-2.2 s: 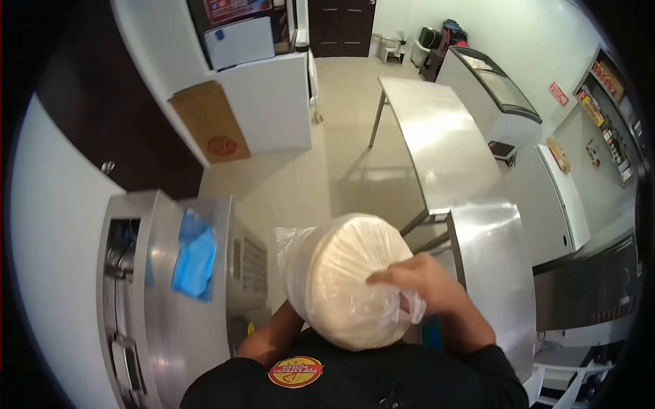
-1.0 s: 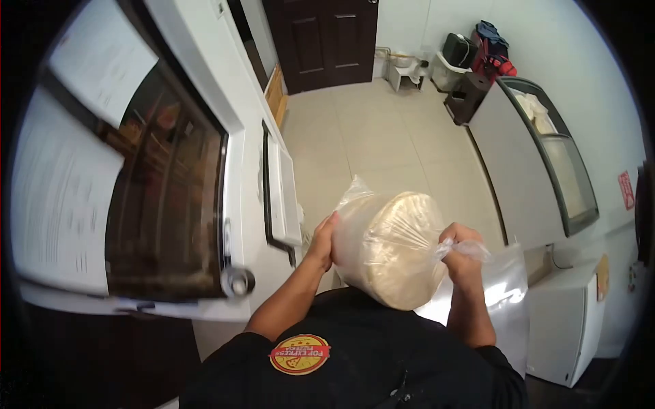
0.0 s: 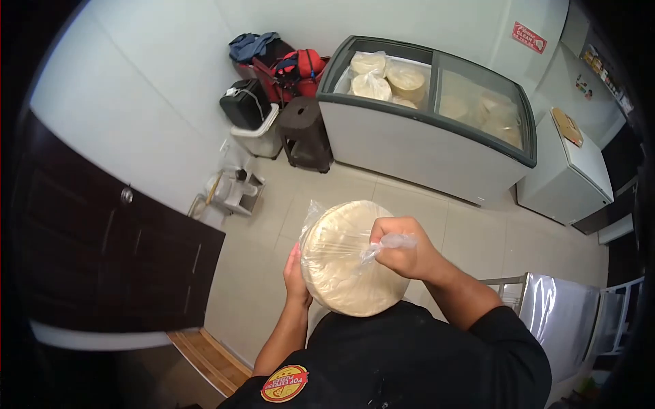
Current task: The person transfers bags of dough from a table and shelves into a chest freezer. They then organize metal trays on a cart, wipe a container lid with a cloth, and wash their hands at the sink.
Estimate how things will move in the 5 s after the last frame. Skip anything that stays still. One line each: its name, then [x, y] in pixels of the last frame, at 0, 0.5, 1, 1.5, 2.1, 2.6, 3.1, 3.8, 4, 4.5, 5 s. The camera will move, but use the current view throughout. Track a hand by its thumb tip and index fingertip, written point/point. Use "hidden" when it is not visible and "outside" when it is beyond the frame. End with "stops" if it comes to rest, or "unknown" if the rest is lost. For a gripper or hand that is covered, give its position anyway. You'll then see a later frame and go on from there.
bag of dough rounds: [353, 258] [355, 118] [395, 83] [407, 77] [407, 74] [404, 75] [406, 81] [414, 96] stops
sliding glass freezer lid: [480, 107] [480, 107] [480, 107] [480, 107] [480, 107] [480, 107] [480, 107] [480, 107] [480, 107] [460, 104] [427, 95]
left hand: [297, 250]/[303, 242] [316, 115]/[325, 116] [373, 76]/[379, 79] [389, 68]/[396, 73] [389, 68]/[396, 73] [379, 87]/[382, 90] [385, 74]/[387, 77] [410, 81]/[418, 79] [405, 85]/[413, 84] [394, 85]/[403, 85] [368, 68]/[372, 67]
right hand: [377, 251]/[378, 251] [365, 77]/[365, 77] [405, 43]/[405, 43] [416, 48]/[416, 45] [417, 44]/[417, 43] [414, 66]/[414, 65] [405, 72]/[406, 73] [402, 87]/[408, 85] [416, 80]/[423, 78] [425, 88]/[430, 87] [387, 81]/[387, 80]

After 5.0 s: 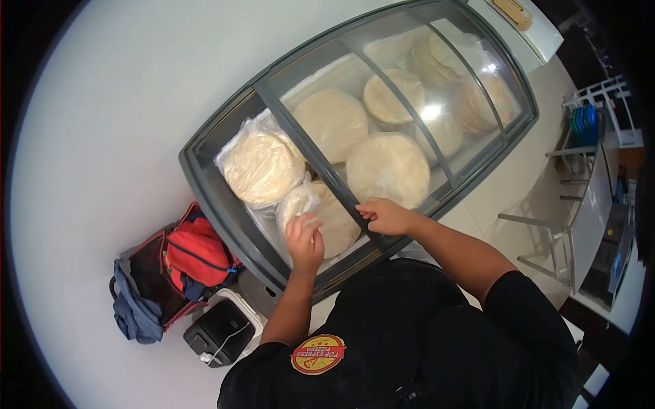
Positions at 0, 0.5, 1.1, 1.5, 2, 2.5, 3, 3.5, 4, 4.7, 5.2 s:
sliding glass freezer lid: [381, 128] [336, 147] [311, 161] [328, 144] [328, 144] [328, 144] hidden hidden hidden hidden hidden
left hand: [318, 231]/[322, 224] [257, 228]/[219, 227] [241, 234]/[208, 231] [369, 187]/[363, 156] [544, 324]/[549, 328] [532, 386]/[536, 387] [564, 361]/[565, 363] [591, 334]/[591, 335] [624, 276]/[624, 276] [634, 219]/[634, 218] unknown
right hand: [371, 224]/[357, 208] [306, 275]/[297, 260] [294, 287]/[275, 271] [365, 224]/[359, 217] [530, 338]/[528, 336] [509, 403]/[510, 402] [553, 380]/[553, 380] [583, 344]/[584, 344] [618, 290]/[619, 286] [634, 230]/[634, 228] unknown

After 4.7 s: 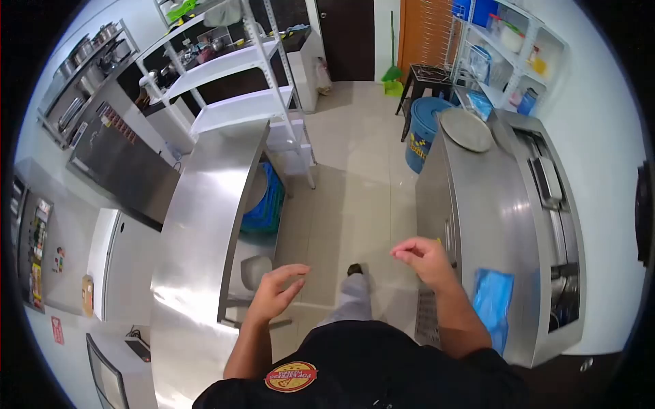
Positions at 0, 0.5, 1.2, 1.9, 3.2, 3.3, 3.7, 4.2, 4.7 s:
tall knotted bag of dough rounds: hidden hidden hidden hidden [259, 136] [259, 136] [265, 134] [272, 150] [266, 152]
left hand: [304, 283]/[309, 274] [385, 85]/[390, 82] [322, 42]/[323, 40] [286, 61]/[284, 63] [301, 104]/[298, 107] [301, 107]/[299, 109] [288, 145]/[289, 151] [279, 154]/[279, 162] [274, 155]/[273, 162]
right hand: [398, 257]/[394, 247] [415, 95]/[412, 97] [326, 35]/[324, 35] [268, 106]/[269, 108] [268, 134]/[262, 138] [265, 134]/[259, 137] [267, 132]/[265, 134] [258, 148]/[255, 151] [247, 152]/[246, 157]

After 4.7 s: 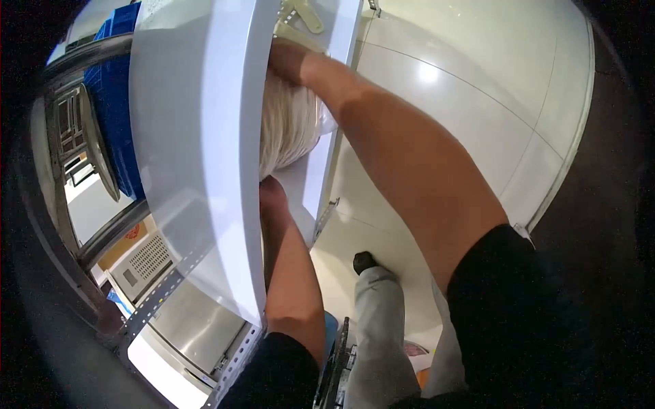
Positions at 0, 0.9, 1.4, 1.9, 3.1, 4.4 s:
tall knotted bag of dough rounds: [288, 123] [472, 297] hidden outside [119, 384] [49, 233]
left hand: [230, 172]/[237, 152] [336, 289]/[350, 236] unknown
right hand: [243, 53]/[235, 54] [539, 179]/[511, 163] unknown

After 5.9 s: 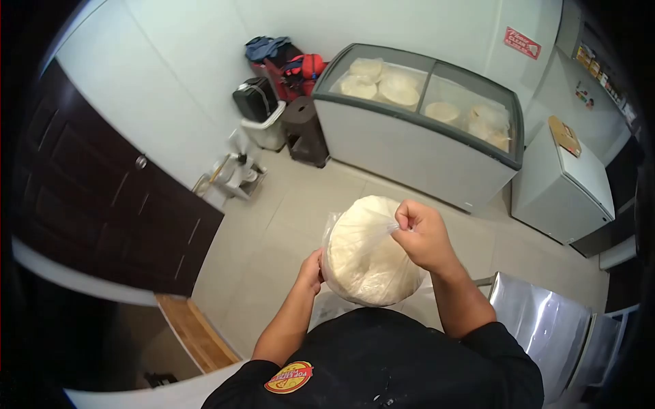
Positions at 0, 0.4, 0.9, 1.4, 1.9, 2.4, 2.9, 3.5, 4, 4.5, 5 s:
tall knotted bag of dough rounds: [372, 252] [412, 154] [518, 116] [553, 117] [514, 79] [473, 68] [459, 94] [457, 105] stops
sliding glass freezer lid: [469, 112] [469, 112] [469, 112] [478, 109] [421, 83] [402, 73] [404, 70] [405, 75] [439, 87] [443, 84] [407, 68]
left hand: [320, 248]/[331, 253] [377, 150]/[383, 163] [493, 128]/[491, 138] [516, 130]/[517, 132] [463, 102]/[464, 103] [438, 90]/[439, 91] [438, 83]/[437, 84] [443, 92]/[439, 93] [479, 107]/[476, 108] [477, 106]/[473, 105] [435, 90]/[431, 88]
right hand: [394, 230]/[409, 230] [434, 125]/[440, 121] [538, 125]/[542, 125] [562, 126]/[566, 124] [531, 81]/[536, 80] [482, 69]/[486, 67] [462, 96]/[463, 94] [459, 109]/[455, 105] [496, 126]/[496, 123] [504, 141]/[503, 140] [474, 106]/[472, 103]

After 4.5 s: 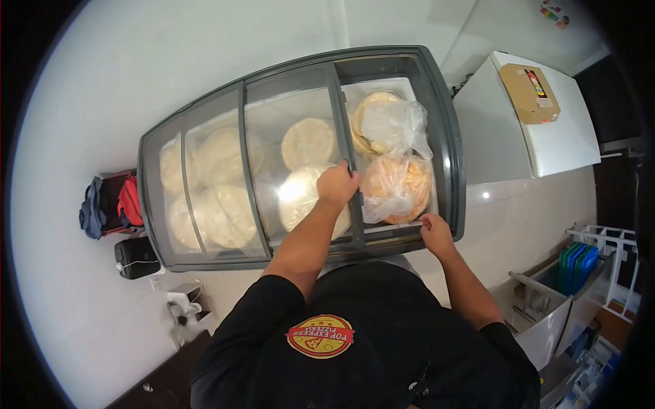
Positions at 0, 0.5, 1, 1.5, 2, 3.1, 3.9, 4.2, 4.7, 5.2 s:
tall knotted bag of dough rounds: [310, 201] [313, 202] [315, 201] [317, 202] [323, 212] [323, 212] hidden hidden hidden hidden
sliding glass freezer lid: [271, 164] [204, 180] [199, 176] [208, 185] [247, 180] [360, 162] [428, 188] stops
left hand: [355, 174]/[346, 173] [266, 191]/[258, 190] [263, 190]/[255, 185] [268, 187]/[262, 187] [315, 186]/[311, 186] [450, 169]/[444, 167] outside outside outside outside
right hand: [424, 227]/[422, 221] [345, 215]/[340, 204] [318, 218]/[308, 203] [324, 238]/[318, 222] [348, 276]/[353, 262] [408, 330]/[418, 322] outside outside outside outside

